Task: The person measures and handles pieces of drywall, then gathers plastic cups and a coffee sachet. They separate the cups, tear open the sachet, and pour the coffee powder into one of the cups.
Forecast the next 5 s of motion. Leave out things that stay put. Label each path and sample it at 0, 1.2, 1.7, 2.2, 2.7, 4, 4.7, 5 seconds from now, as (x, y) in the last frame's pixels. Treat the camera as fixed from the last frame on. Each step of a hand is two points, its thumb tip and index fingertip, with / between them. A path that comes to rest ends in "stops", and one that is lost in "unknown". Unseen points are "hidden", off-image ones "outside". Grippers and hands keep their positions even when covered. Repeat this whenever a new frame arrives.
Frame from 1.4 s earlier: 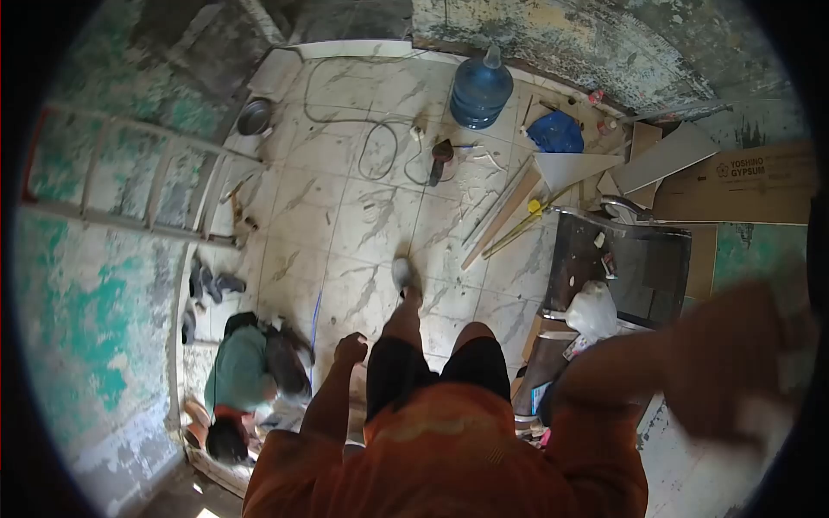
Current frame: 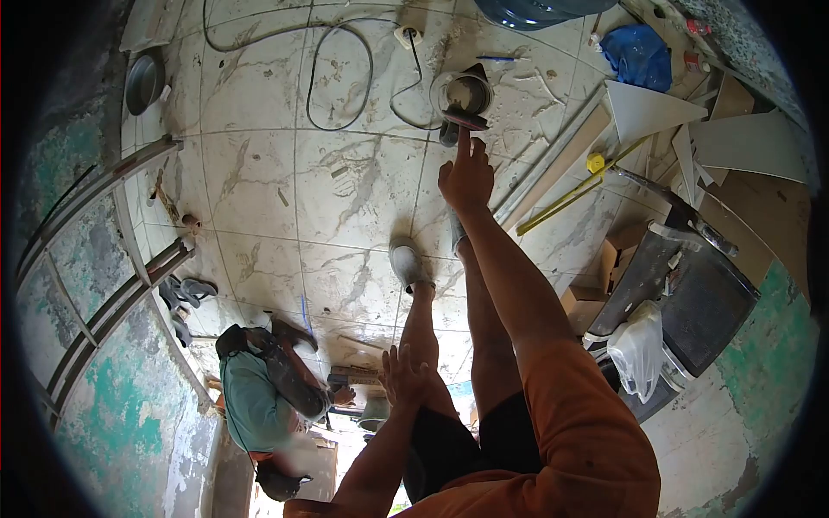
black tote bag: hidden hidden hidden hidden hidden (589, 384) (606, 383) (591, 386)
left hand: (425, 366)/(405, 346) (430, 369)/(418, 352) (431, 367)/(420, 352) (430, 367)/(419, 352) (423, 369)/(412, 353) (435, 402)/(427, 389) (498, 401)/(495, 386) (513, 400)/(508, 388)
right hand: (453, 164)/(465, 126) (453, 167)/(467, 130) (453, 166)/(466, 129) (453, 159)/(460, 134) (468, 191)/(483, 163) (532, 406)/(532, 401) (602, 415)/(601, 413) (593, 411)/(590, 408)

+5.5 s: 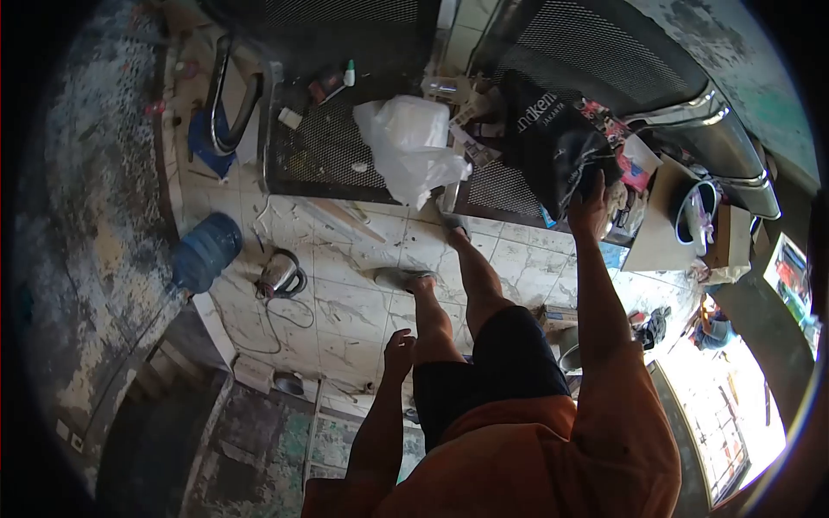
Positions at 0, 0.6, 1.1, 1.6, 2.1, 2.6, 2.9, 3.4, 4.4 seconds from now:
white plastic bag: (411, 146) (409, 129) (470, 152) (417, 136) stops
yellow tape measure: (297, 153) (297, 153) (297, 153) (297, 153) (297, 153) (297, 153) (300, 156) (286, 170) (214, 246)
grey metal channel: (298, 205) (298, 205) (298, 205) (298, 205) (298, 205) (298, 205) (312, 209) (297, 206) (186, 336)
narrow brown drywall strip: (347, 220) (347, 220) (347, 220) (347, 220) (347, 220) (347, 220) (310, 190) (309, 192) (221, 366)
left hand: (412, 338)/(409, 331) (421, 340)/(414, 334) (431, 344)/(426, 338) (403, 355)/(401, 350) (368, 337)/(365, 331) (336, 239)/(320, 244) (343, 220)/(328, 228) (331, 222)/(335, 223) (221, 370)/(228, 364)
right hand: (581, 189)/(600, 169) (417, 154)/(416, 136) (497, 175)/(514, 165) (489, 243)/(497, 224) (394, 249)/(401, 236) (328, 200)/(337, 171) (332, 202)/(342, 187) (324, 211)/(330, 208) (275, 295)/(270, 274)

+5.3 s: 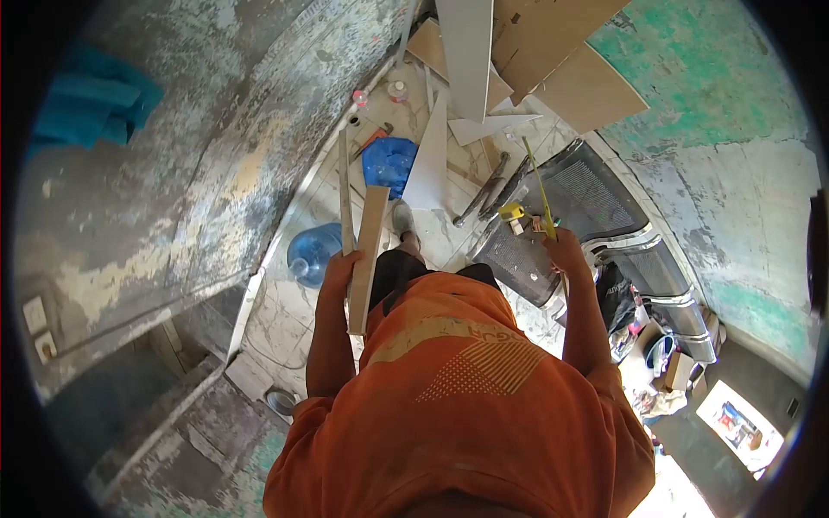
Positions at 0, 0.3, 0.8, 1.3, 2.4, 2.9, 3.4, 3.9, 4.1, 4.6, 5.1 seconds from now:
yellow tape measure: (513, 212) (517, 153) (580, 158) (623, 104) (550, 180) stops
grey metal channel: (345, 201) (328, 163) (346, 134) (385, 77) (490, 8) (481, 40) (445, 43) (415, 94) (421, 83) hidden hidden
narrow brown drywall strip: (368, 256) (341, 213) (349, 186) (389, 126) (501, 46) (517, 33) (490, 28) (447, 74) (439, 61) (555, 38) (590, 50)
left hand: (361, 253)/(361, 253) (335, 209)/(337, 212) (343, 180)/(342, 186) (382, 120)/(377, 129) (489, 42)/(490, 55) (489, 28)/(495, 34) (470, 46)/(449, 30) (444, 106)/(428, 88) (455, 103)/(448, 88) (502, 52)/(489, 41) (399, 112)/(381, 103)
right hand: (544, 238)/(547, 246) (557, 189)/(559, 199) (622, 154)/(623, 155) (660, 145)/(658, 142) (515, 48)/(509, 37) (523, 47)/(519, 41) (481, 44)/(473, 35) (454, 89)/(441, 74) (451, 81)/(435, 57) (537, 59)/(537, 49) (588, 65)/(591, 61)

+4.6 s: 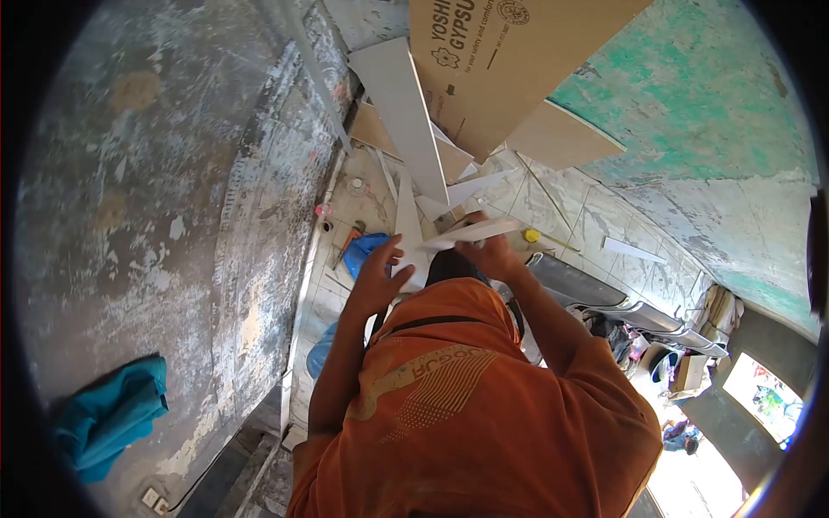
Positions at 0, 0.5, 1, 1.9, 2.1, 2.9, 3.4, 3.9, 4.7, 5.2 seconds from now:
narrow brown drywall strip: (473, 233) (539, 144) (531, 118) (528, 118) (528, 118) hidden hidden hidden hidden hidden
wide grey drywall offcut: (402, 110) (402, 110) (402, 110) (402, 110) (402, 110) (402, 110) (402, 106) (438, 117) (583, 170) (574, 150)
left hand: (414, 273)/(401, 241) (347, 315)/(330, 302) (359, 347)/(342, 337) (349, 361)/(332, 350) (347, 342)/(333, 329) (373, 334)/(359, 322) (386, 375)/(367, 368) (404, 379)/(388, 373) (360, 330)/(350, 318) (372, 340)/(362, 330)
right hand: (459, 250)/(458, 235) (542, 152)/(545, 144) (548, 120)/(568, 112) (562, 111)/(584, 115) (565, 120)/(588, 122) (514, 153)/(510, 148) (403, 80)/(418, 73) (466, 121)/(470, 117) (620, 164)/(621, 159) (601, 143)/(601, 134)

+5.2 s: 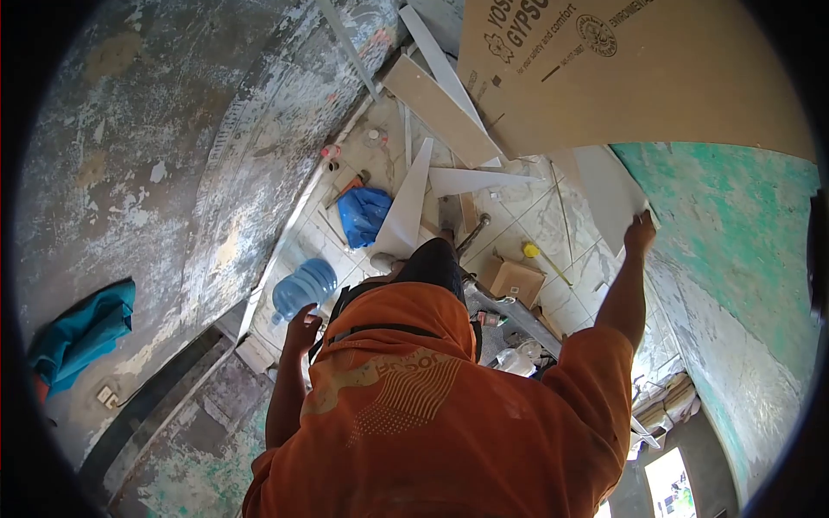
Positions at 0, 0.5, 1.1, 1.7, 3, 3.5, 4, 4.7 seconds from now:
wide grey drywall offcut: (609, 194) (568, 179) stops
brown-backed drywall offcut: (440, 111) (440, 111) (440, 111) (435, 101) (484, 154) stops
long tapered white drywall offcut: (405, 207) (405, 207) (405, 207) (405, 207) (416, 196) (433, 203) (410, 179) (395, 172)
small triangular white drywall offcut: (466, 181) (466, 181) (466, 181) (466, 181) (466, 181) (459, 179) (464, 135) (449, 125)
narrow brown drywall strip: (469, 212) (469, 212) (469, 212) (469, 212) (469, 212) (469, 212) (469, 212) (463, 174)
left hand: (318, 319)/(313, 304) (323, 318)/(317, 303) (353, 372)/(346, 360) (345, 343)/(338, 331) (394, 218)/(385, 206) (412, 202)/(407, 196) (394, 191)/(391, 192) (391, 182)/(388, 184)
right hand: (636, 214)/(641, 205) (534, 182)/(551, 168) (471, 134)/(488, 118) (479, 152)/(485, 145) (461, 186)/(466, 164) (465, 185)/(470, 175) (478, 161)/(489, 157) (462, 175)/(468, 169)

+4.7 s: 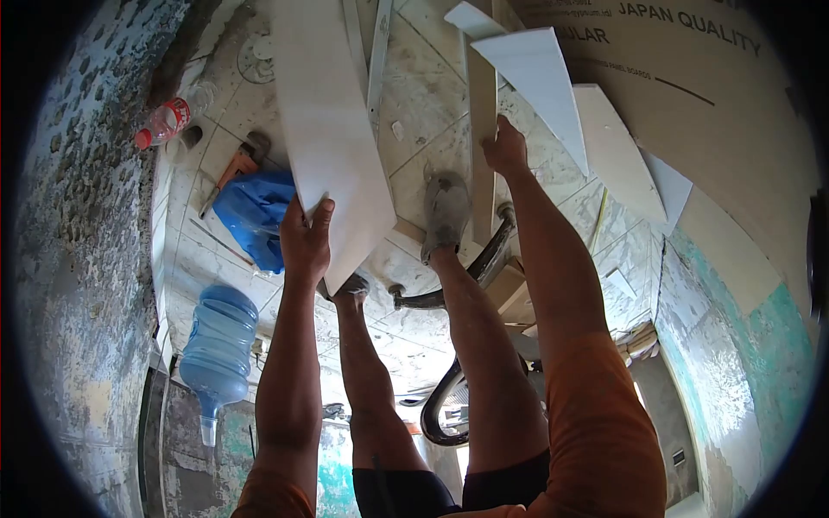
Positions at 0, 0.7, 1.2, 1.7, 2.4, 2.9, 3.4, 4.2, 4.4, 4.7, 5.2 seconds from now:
long tapered white drywall offcut: (330, 136) (339, 128) (404, 145) (501, 97) (573, 112) (520, 101) (575, 124) stops
narrow brown drywall strip: (482, 129) (511, 84) (522, 81) (452, 62) (452, 62) hidden hidden hidden hidden hidden hidden
thin metal strip: (380, 58) (380, 58) (380, 58) (380, 58) (380, 58) (412, 73) (424, 86) (493, 89) (563, 113) (700, 374) (757, 416)
thin metal strip: (355, 45) (355, 45) (355, 45) (355, 45) (355, 45) (355, 45) (366, 77) (484, 88) (566, 113) (706, 389) (757, 424)
left hand: (332, 199)/(322, 192) (347, 182)/(335, 174) (385, 128)/(374, 123) (522, 111)/(503, 103) (503, 62)/(517, 76) (395, 147)/(390, 143) (411, 133)/(367, 126) (512, 206)/(484, 157) (538, 320)/(531, 255) (354, 404)/(346, 363) outside
right hand: (487, 138)/(498, 125) (519, 79)/(517, 58) (561, 106)/(558, 92) (546, 162)/(563, 136) (612, 215)/(614, 213) (581, 168)/(588, 161) (564, 141)/(585, 121) (486, 143)/(506, 126) (571, 227)/(586, 199) (674, 431)/(684, 416) (744, 404)/(757, 387)

